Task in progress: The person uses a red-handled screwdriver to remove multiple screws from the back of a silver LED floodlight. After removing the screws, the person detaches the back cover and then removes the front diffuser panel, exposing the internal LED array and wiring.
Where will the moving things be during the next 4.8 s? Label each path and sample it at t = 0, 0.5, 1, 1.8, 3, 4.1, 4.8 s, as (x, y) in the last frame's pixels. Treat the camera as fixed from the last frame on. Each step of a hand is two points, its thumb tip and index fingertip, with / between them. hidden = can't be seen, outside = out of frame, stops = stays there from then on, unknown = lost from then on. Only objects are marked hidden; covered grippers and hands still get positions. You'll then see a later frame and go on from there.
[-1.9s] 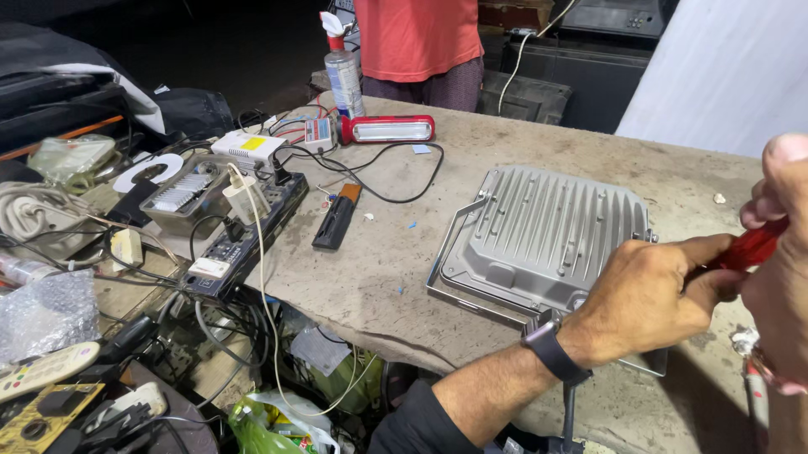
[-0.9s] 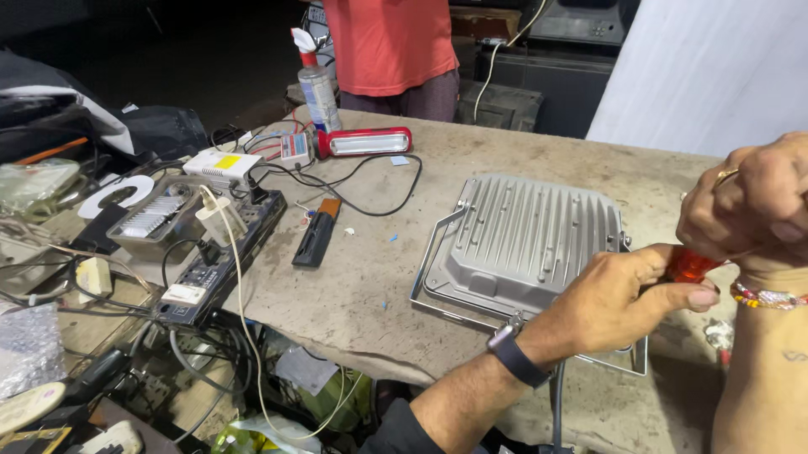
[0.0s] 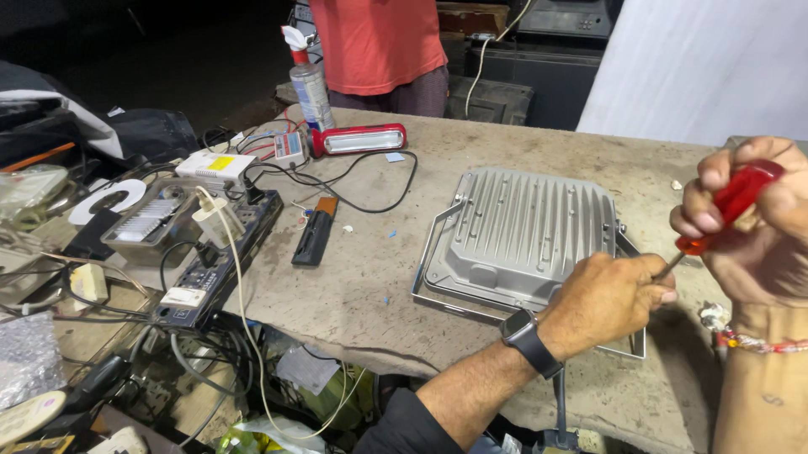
red-handled screwdriver: (701, 233) (700, 253) (688, 270) (675, 252) (695, 291) (747, 282) (622, 235)
left hand: (679, 296)/(667, 289) (661, 317)/(664, 305) (666, 321)/(654, 311) (629, 309)/(628, 272) (617, 324)/(638, 287) (674, 284)/(685, 267) (540, 281)/(541, 270)
right hand: (781, 173)/(753, 195) (790, 205)/(700, 241) (690, 255)/(670, 249) (649, 293)/(653, 262) (677, 308)/(686, 305) (742, 306)/(742, 305) (576, 260)/(584, 260)

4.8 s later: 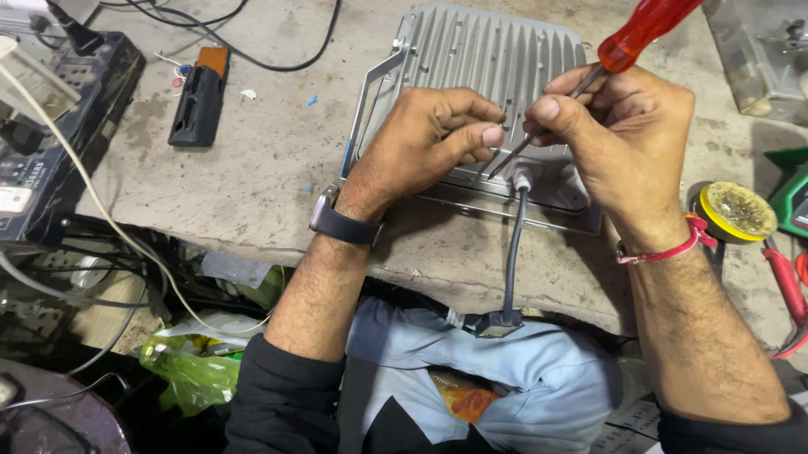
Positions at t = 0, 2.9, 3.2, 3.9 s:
red-handled screwdriver: (611, 59) (515, 73) (532, 69) (526, 78)
left hand: (498, 134)/(500, 120) (545, 101)/(504, 99) (515, 134)/(509, 128) (499, 161)/(475, 129)
right hand: (548, 100)/(556, 101) outside unknown

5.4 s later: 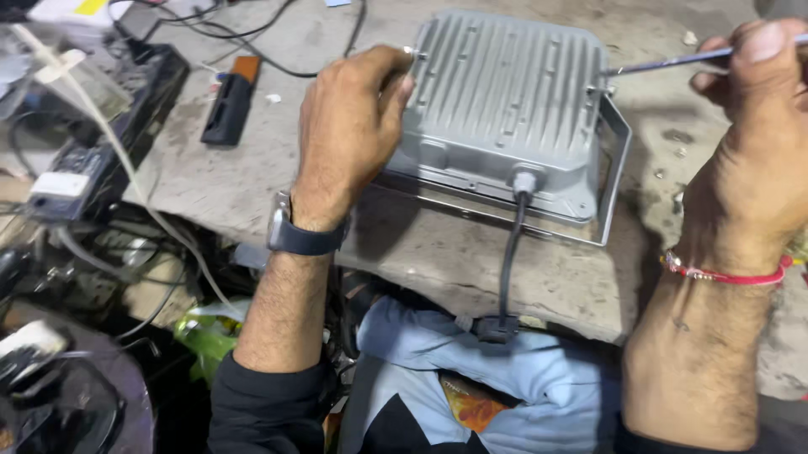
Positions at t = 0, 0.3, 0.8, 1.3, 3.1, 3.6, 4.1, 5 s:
red-handled screwdriver: (720, 53) outside (461, 51) (453, 59) (422, 49) (414, 49) (399, 61) (376, 84)
left hand: (417, 85)/(416, 68) (374, 168)/(367, 166) (382, 157)/(389, 141) (402, 166)/(408, 153) (406, 93)/(388, 38) (417, 72)/(384, 39) (414, 78)/(371, 68) (381, 181)/(382, 168)
right hand: (730, 50)/(763, 51) (467, 65)/(500, 32) (419, 115)/(451, 86) (411, 122)/(445, 89) (434, 12)/(454, 14) (438, 1)/(451, 20) outside (370, 150)/(376, 131)

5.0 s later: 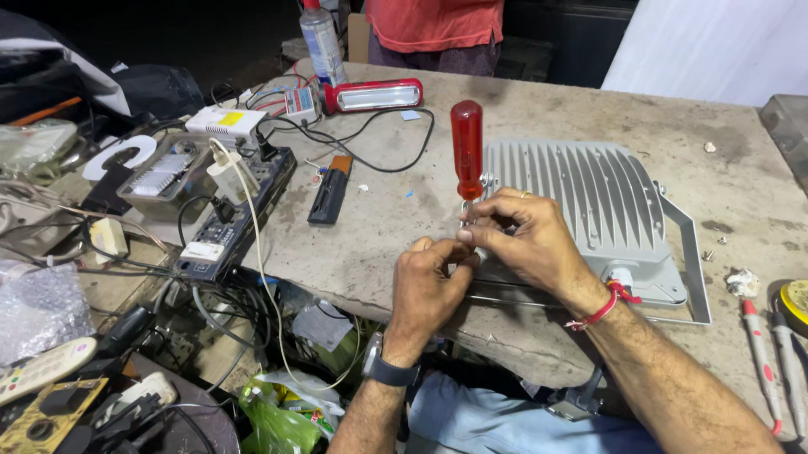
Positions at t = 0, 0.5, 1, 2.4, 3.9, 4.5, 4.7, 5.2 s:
red-handled screwdriver: (470, 187) (483, 172) (478, 175) outside outside (759, 174) (690, 181) (754, 242)
left hand: (468, 261)/(468, 250) (471, 269)/(466, 224) (470, 268)/(465, 208) (451, 282)/(462, 267) (720, 232)/(742, 236) (487, 131)/(479, 121) (492, 136)/(490, 134) (511, 160)/(531, 150)
right hand: (465, 236)/(467, 221) (479, 220)/(471, 203) (471, 224)/(470, 210) outside outside (772, 156)/(765, 155) (719, 163)/(717, 154) (663, 279)/(691, 258)

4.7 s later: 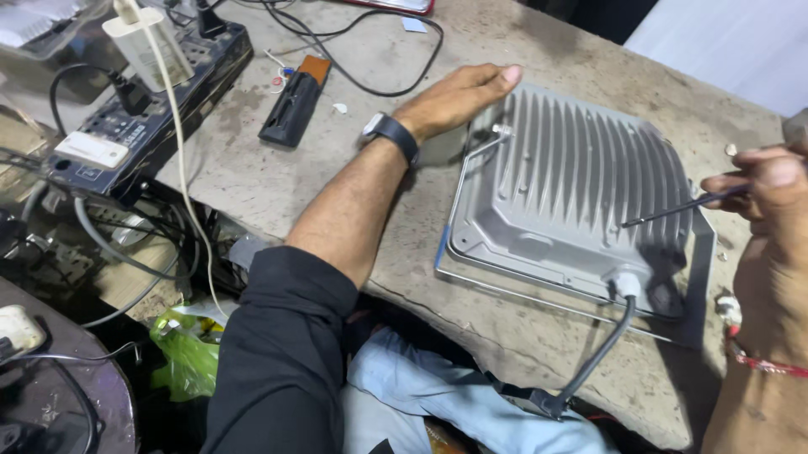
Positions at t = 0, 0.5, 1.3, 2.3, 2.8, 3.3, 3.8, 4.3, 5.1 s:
red-handled screwdriver: (732, 193) outside outside (722, 273) outside outside outside outside (653, 214)
silver LED floodlight: (574, 195) (572, 200) (575, 219) (556, 231) (501, 171) (497, 137) (547, 138) (552, 188) (549, 211)
black and yellow driver module with cable: (547, 404) (547, 404) (472, 451) outside (746, 128) (720, 72) (683, 97) stops
left hand: (514, 78)/(506, 75) (527, 115)/(552, 107) (449, 156)/(493, 119) (417, 339)/(427, 236) (575, 320)/(510, 271) (637, 198)/(613, 195) (559, 18)/outside (513, 134)/(452, 124) (536, 282)/(544, 261)
right hand: (782, 180)/(774, 168) (678, 304)/(717, 287) outside outside (795, 122)/(783, 141) outside/(794, 69) outside outside (779, 143)/(700, 178)

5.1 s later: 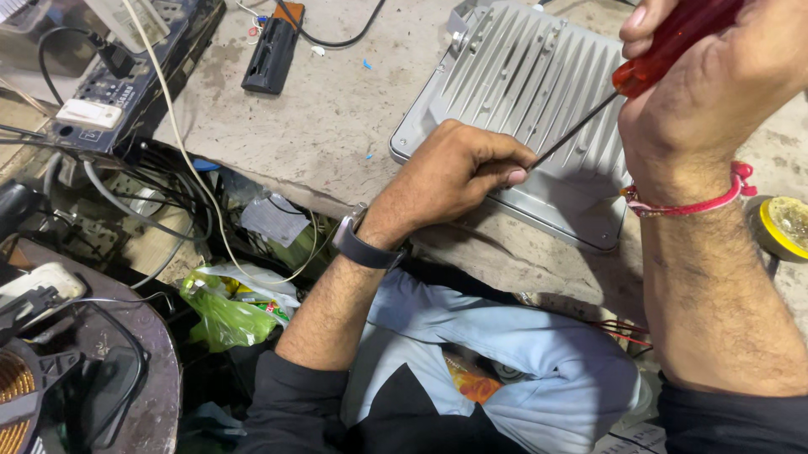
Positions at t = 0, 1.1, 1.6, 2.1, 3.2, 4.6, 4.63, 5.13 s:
red-handled screwdriver: (631, 82) (599, 101) (660, 32) (571, 76) (557, 85) outside outside outside
left hand: (526, 177)/(533, 157) (511, 186)/(517, 170) (537, 140)/(552, 58) (536, 151)/(514, 146) (520, 171)/(506, 164) (698, 141)/(732, 119) (701, 148)/(728, 122) (597, 213)/(605, 202)
right hand: outside/(675, 33) outside/(659, 46) outside outside/(555, 16) (532, 133)/(522, 117) outside outside (772, 184)/outside

